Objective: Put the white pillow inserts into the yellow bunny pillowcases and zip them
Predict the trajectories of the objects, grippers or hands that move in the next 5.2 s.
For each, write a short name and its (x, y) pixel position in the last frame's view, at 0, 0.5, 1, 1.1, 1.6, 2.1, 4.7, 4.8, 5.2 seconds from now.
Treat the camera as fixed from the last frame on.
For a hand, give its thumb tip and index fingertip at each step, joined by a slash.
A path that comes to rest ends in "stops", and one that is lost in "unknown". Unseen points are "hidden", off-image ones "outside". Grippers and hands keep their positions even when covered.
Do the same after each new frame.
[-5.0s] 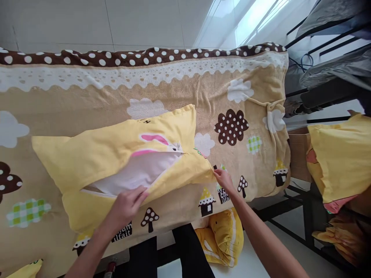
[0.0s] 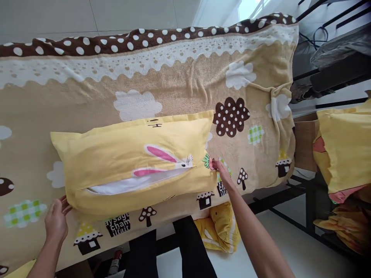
yellow bunny pillowcase: (138, 162) (136, 175) (130, 185) (128, 186) (111, 184) (120, 194) hidden (124, 189) (124, 184)
white pillow insert: (133, 185) (134, 175) (128, 195) (126, 195) (117, 203) (135, 206) hidden (117, 211) (129, 198)
right hand: (212, 160)/(208, 163) (222, 178)/(219, 184) (176, 200)/(177, 204) (176, 179)/(177, 174) (164, 216)/(161, 211) (159, 194)/(158, 184) (176, 156)/(175, 153) (179, 131)/(182, 135) (169, 124)/(174, 122)

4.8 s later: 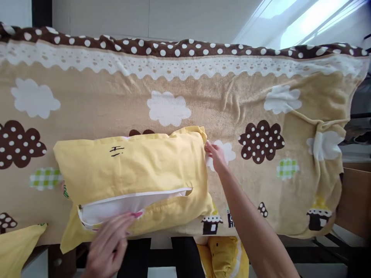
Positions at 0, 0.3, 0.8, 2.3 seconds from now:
yellow bunny pillowcase: (134, 184) (137, 179) (139, 184) (143, 179)
white pillow insert: (128, 205) (139, 195) (143, 203) (139, 199)
left hand: (128, 224)/(141, 210) (112, 189)/(118, 172) (85, 215)/(92, 198) (164, 210)/(185, 205)
right hand: (205, 141)/(206, 146) (197, 131)/(201, 130) (211, 121)/(215, 125) (181, 207)/(185, 195)

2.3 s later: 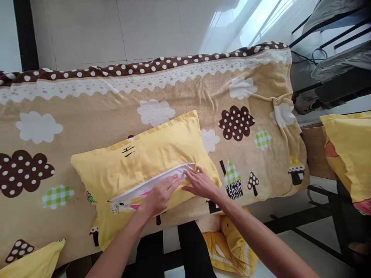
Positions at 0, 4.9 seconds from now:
left hand: (169, 190)/(184, 180) (75, 197)/(85, 200)
right hand: (184, 187)/(185, 178) (212, 165)/(210, 168)

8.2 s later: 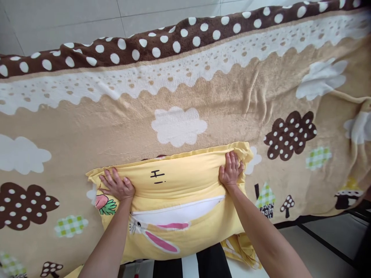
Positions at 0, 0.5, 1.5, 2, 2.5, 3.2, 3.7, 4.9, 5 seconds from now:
yellow bunny pillowcase: (171, 202) (171, 203) (173, 202) (175, 206) (174, 198) (173, 208) (182, 213) (176, 221) (175, 221)
white pillow insert: (175, 214) (174, 214) (178, 212) (180, 242) (208, 245) stops
left hand: (125, 178)/(114, 168) (125, 177)/(113, 168) (124, 177)/(112, 167) (146, 188)/(141, 174) (104, 211)/(89, 200) (121, 237)/(117, 224) (126, 234)/(124, 240) (120, 247)/(125, 238) (119, 246)/(124, 239)
right hand: (221, 166)/(227, 153) (221, 166)/(226, 153) (221, 165)/(227, 151) (194, 177)/(189, 163) (236, 175)/(238, 160) (233, 213)/(235, 200) (139, 249)/(135, 245) (126, 242)/(126, 248) (129, 243)/(130, 250)

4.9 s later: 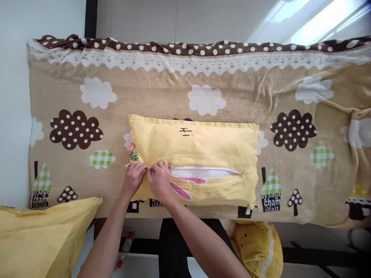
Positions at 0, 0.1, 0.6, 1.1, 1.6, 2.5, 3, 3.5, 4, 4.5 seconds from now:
left hand: (146, 168)/(149, 168) (145, 168)/(148, 168) (135, 169)/(142, 169) (137, 171)/(142, 170) (204, 180)/(205, 175) (202, 174)/(202, 178) (195, 172)/(194, 178) (195, 174)/(194, 179) (187, 177)/(193, 174) (189, 179)/(190, 181)
right hand: (150, 168)/(150, 172) (153, 169)/(153, 174) (201, 176)/(199, 180) (212, 176)/(209, 181) (212, 176)/(210, 180) (213, 178)/(209, 179) (215, 180)/(210, 183) (196, 176)/(194, 176) (205, 174)/(203, 179) (248, 172)/(247, 177)

